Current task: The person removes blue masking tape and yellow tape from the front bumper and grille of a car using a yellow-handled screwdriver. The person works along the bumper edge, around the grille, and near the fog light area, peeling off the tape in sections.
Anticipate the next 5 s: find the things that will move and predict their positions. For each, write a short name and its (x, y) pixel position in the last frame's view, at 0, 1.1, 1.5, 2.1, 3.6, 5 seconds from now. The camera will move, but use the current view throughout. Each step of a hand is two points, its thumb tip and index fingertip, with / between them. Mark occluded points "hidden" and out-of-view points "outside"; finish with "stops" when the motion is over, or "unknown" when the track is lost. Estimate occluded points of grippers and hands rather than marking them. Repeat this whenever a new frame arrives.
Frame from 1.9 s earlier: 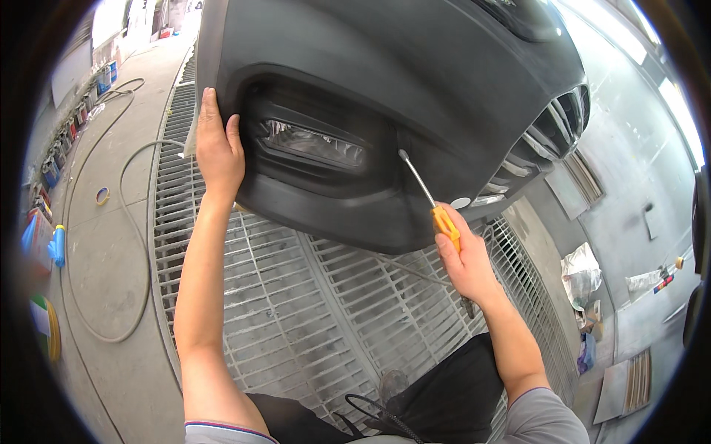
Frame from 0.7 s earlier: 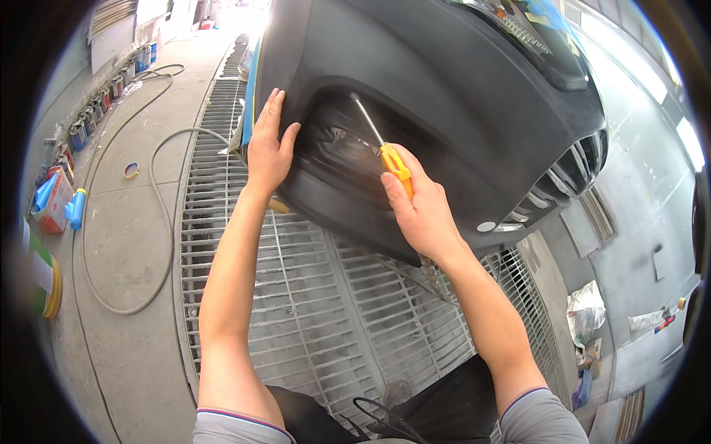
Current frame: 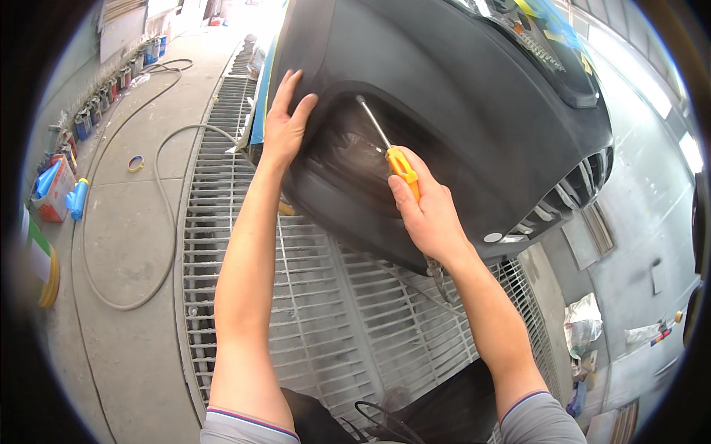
yellow-handled air blow gun: (399, 163) (354, 185) (343, 198) (486, 249) (422, 257) (364, 230)
left hand: (316, 96)/(298, 72) (281, 129)/(276, 110) (288, 129)/(279, 109) (320, 116)/(304, 84) (293, 150)/(278, 122) (292, 153)/(279, 124)
right hand: (388, 181)/(395, 151) (346, 198)/(352, 175) (338, 210)/(344, 188) (476, 266)/(481, 235) (418, 269)/(416, 248) (360, 243)/(362, 218)

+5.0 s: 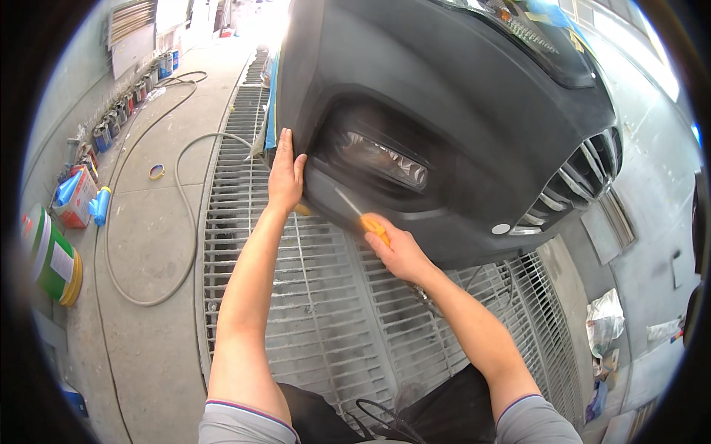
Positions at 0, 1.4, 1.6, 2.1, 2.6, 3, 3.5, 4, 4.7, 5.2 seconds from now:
yellow-handled air blow gun: (371, 224) (355, 188) (353, 196) (411, 184) (389, 205) (382, 187) (357, 181) (354, 183) (414, 241) (392, 215)
right hand: (366, 236)/(369, 213) (350, 194)/(357, 176) (347, 202)/(353, 185) (398, 198)/(404, 178) (375, 225)/(380, 201) (374, 200)/(381, 176) (350, 192)/(357, 175) (347, 196)/(354, 179) (404, 256)/(404, 224) (388, 236)/(383, 197)

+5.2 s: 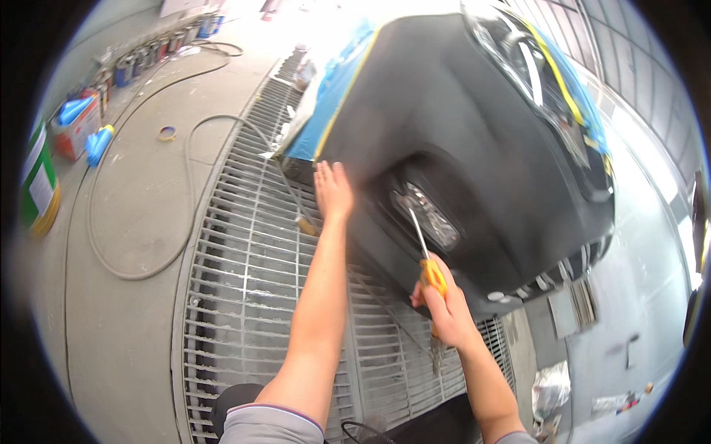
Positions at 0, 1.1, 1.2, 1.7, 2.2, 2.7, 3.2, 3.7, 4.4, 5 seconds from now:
yellow-handled air blow gun: (432, 273) (456, 322) (454, 323) (436, 316) (422, 303) (396, 280) (374, 255) (373, 243) (405, 230) (452, 255)
right hand: (426, 291)/(426, 254) (449, 330)/(454, 315) (445, 329)/(449, 314) (431, 323)/(432, 307) (416, 310)/(414, 294) (390, 289)/(390, 273) (365, 262)/(370, 247) (365, 251)/(375, 232) (394, 239)/(407, 217) (439, 262)/(446, 244)

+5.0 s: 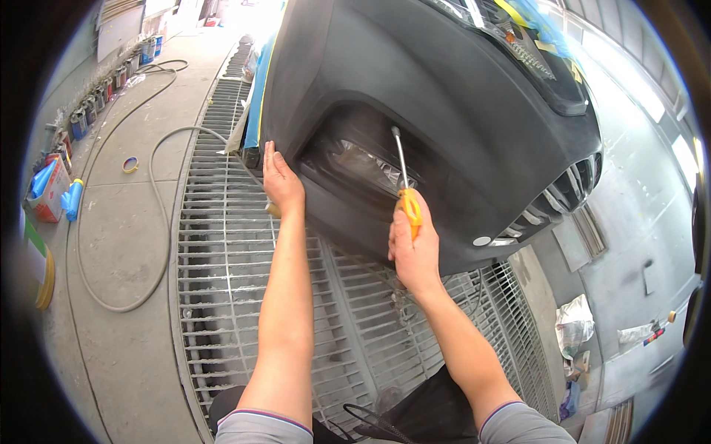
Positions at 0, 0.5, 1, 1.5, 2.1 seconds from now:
yellow-handled air blow gun: (410, 204) (452, 248) (436, 272) (410, 271) (358, 240)
right hand: (395, 214)/(403, 194) (441, 254)/(446, 235) (426, 279)/(430, 265) (402, 278)/(401, 263) (351, 250)/(350, 234)

